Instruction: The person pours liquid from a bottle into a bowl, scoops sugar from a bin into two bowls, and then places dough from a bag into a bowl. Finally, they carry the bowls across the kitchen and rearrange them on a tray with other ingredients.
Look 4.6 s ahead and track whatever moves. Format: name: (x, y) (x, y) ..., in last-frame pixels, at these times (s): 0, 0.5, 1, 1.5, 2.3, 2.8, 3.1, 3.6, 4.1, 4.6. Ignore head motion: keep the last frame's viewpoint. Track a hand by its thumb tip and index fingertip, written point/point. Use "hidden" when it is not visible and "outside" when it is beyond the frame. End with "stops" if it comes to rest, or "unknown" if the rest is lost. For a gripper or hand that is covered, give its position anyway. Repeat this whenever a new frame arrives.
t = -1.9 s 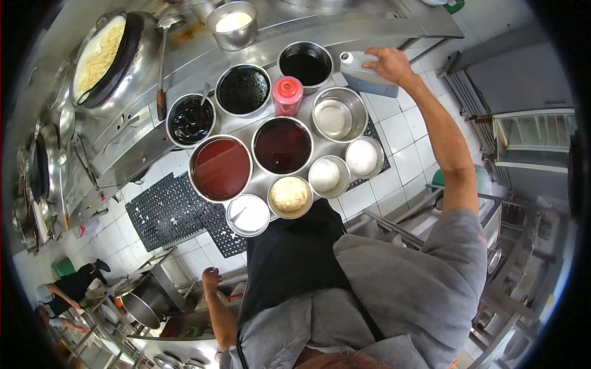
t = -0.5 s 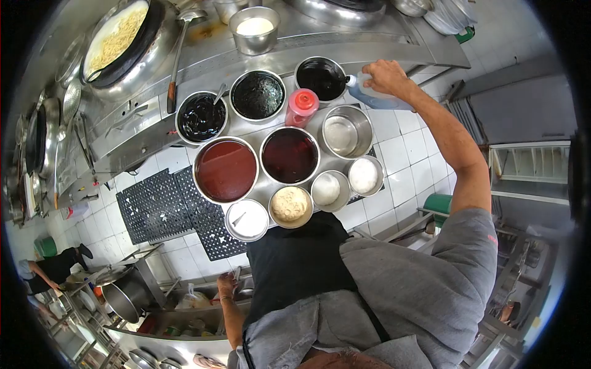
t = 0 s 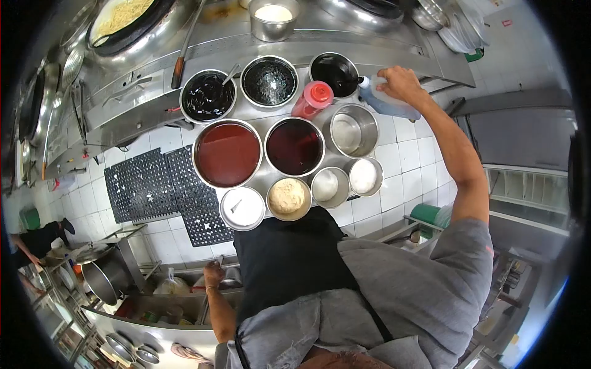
left hand: (219, 261)/(217, 258) (219, 261)/(217, 260) (220, 262)/(219, 260) (222, 262)/(222, 261) (223, 261)/(222, 259) (223, 260)/(223, 257) (224, 259)/(223, 260) (227, 259)/(228, 259) (228, 260)/(228, 261) (233, 263)/(230, 263)

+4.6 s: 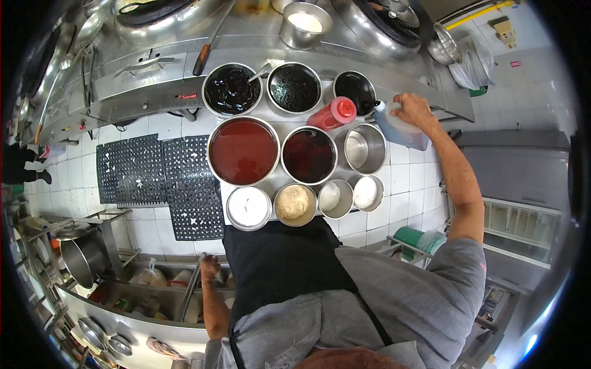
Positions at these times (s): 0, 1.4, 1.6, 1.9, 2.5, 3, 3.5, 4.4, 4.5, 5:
translucent plastic sauce jug: (403, 126) (422, 117) (446, 117) (442, 110) (99, 247) (88, 257) (70, 220) (68, 244) (71, 254) (95, 292)
small white jug cap: hidden hidden hidden (144, 231) (81, 261) (83, 269) hidden hidden hidden hidden
left hand: (221, 262)/(218, 262) (215, 273)/(214, 272) (193, 262)/(189, 260) (152, 233)/(143, 225) (86, 267)/(77, 255) (87, 272)/(82, 266) (69, 238)/(63, 226) (74, 258)/(69, 258) (78, 269)/(72, 268) (98, 299)/(105, 300)
right hand: (395, 113)/(396, 101) (437, 105)/(444, 99) (474, 111)/(485, 104) (511, 136)/(514, 120) (105, 250)/(99, 242) (92, 259)/(86, 251) (70, 217)/(66, 209) (66, 243)/(63, 241) (69, 254)/(66, 253) (93, 289)/(90, 291)

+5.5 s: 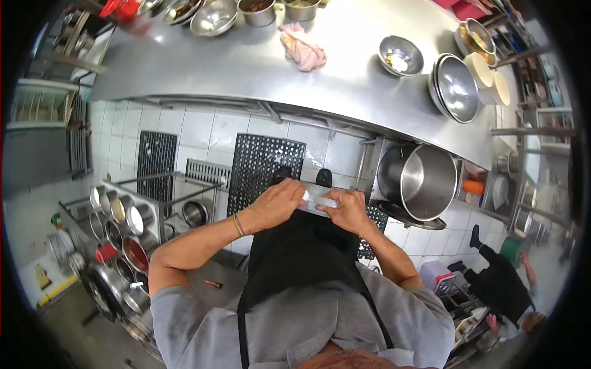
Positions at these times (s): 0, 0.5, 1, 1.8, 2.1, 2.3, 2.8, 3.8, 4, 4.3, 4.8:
translucent plastic sauce jug: (317, 200) (304, 172) (297, 124) hidden hidden hidden hidden hidden hidden hidden hidden
small white jug cap: (304, 195) (304, 157) hidden hidden hidden hidden hidden hidden hidden hidden hidden
pink cleaning cloth: (303, 48) (303, 48) (303, 48) (303, 48) (303, 48) (303, 48) (303, 48) (303, 48) (303, 48) (303, 48) (300, 100)
left hand: (303, 202)/(303, 190) (270, 222)/(262, 218) (271, 223)/(259, 227) (278, 228)/(269, 229) (279, 230)/(271, 231) (279, 230)/(271, 231) (277, 231)/(270, 231) (275, 230)/(268, 230) (274, 229)/(267, 230) (269, 225)/(261, 225) (243, 221)/(238, 220)
right hand: (319, 206)/(326, 199) (314, 174)/(319, 170) (305, 116)/(308, 116) (303, 86)/(307, 78) (304, 85)/(308, 78) (305, 85)/(309, 77) (305, 83)/(309, 75) (300, 85)/(305, 76) (288, 113)/(291, 104) (284, 145)/(281, 143) (289, 64)/(294, 47)

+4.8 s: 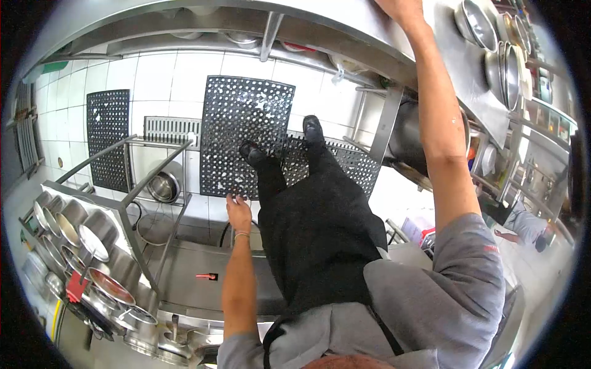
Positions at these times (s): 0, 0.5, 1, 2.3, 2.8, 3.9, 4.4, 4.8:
pink cleaning cloth: (356, 49) (333, 97) hidden (434, 17) stops
left hand: (237, 198)/(228, 196) (246, 210)/(239, 209) (243, 223)/(243, 224) (280, 227)/(279, 225) (278, 232)/(279, 229) (239, 240)/(244, 235) (233, 242)/(239, 236) (225, 243)/(232, 238)
right hand: outside (332, 88)/(328, 88) (298, 39)/(294, 29) unknown

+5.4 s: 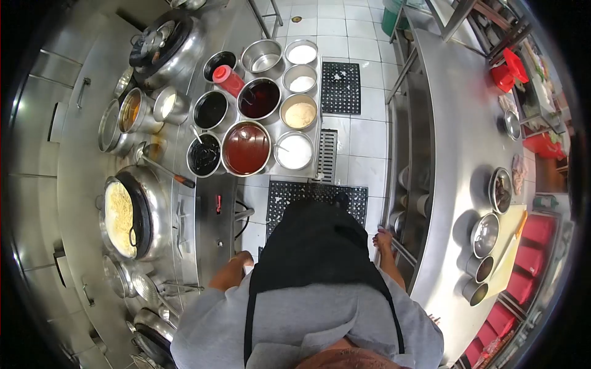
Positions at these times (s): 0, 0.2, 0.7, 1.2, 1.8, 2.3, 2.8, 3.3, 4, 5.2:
steel bowl of yellow powder: (298, 112) (298, 112) (298, 112) (298, 112) (300, 113) (299, 113) (313, 108) (319, 111) (299, 113) (300, 114)
steel bowl of white granules: (300, 80) (300, 80) (300, 80) (300, 80) (300, 80) (300, 80) (300, 80) (300, 80) (300, 80) (380, 152)
left hand: (253, 263)/(253, 257) (253, 251)/(256, 243) (257, 195)/(254, 204) (243, 192)/(235, 201) (220, 180)/(217, 191) (224, 147)/(226, 153) (246, 111)/(247, 116) (261, 82)/(260, 86) (207, 125)/(212, 128) (290, 55)/(296, 59)
right hand: (376, 235)/(377, 229) (375, 229)/(376, 222) (349, 188)/(350, 189) (315, 89)/(322, 93) (311, 103)/(318, 101) (312, 113)/(316, 112) (331, 112)/(332, 113) (335, 117)/(336, 113) (311, 112)/(316, 117) (383, 163)/(385, 167)

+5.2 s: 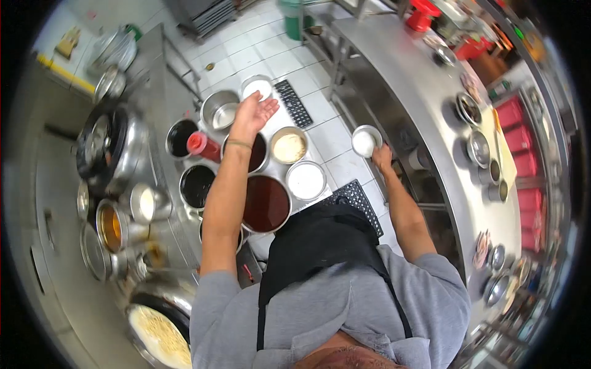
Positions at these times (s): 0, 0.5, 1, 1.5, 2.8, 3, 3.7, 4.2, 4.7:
steel bowl of white granules: (367, 141) (390, 271) (356, 318) (344, 335) outside outside (482, 347) (504, 335) (530, 296)
steel bowl of bright white powder: (257, 89) (258, 92) (319, 53) (444, 266) (450, 365) outside (480, 351) (508, 321) (524, 283)
left hand: (259, 93)/(264, 96) (266, 97)/(253, 99) (315, 71)/(303, 73) (442, 265)/(443, 260) (452, 359)/(453, 359) (452, 365)/(453, 365) (478, 347)/(479, 347) (507, 316)/(507, 316) (524, 282)/(524, 281)
right hand: (373, 148)/(375, 150) (388, 279)/(386, 281) (348, 324)/(345, 324) (334, 340)/(333, 338) outside outside (479, 351)/(478, 350) (501, 340)/(500, 338) (527, 300)/(526, 299)

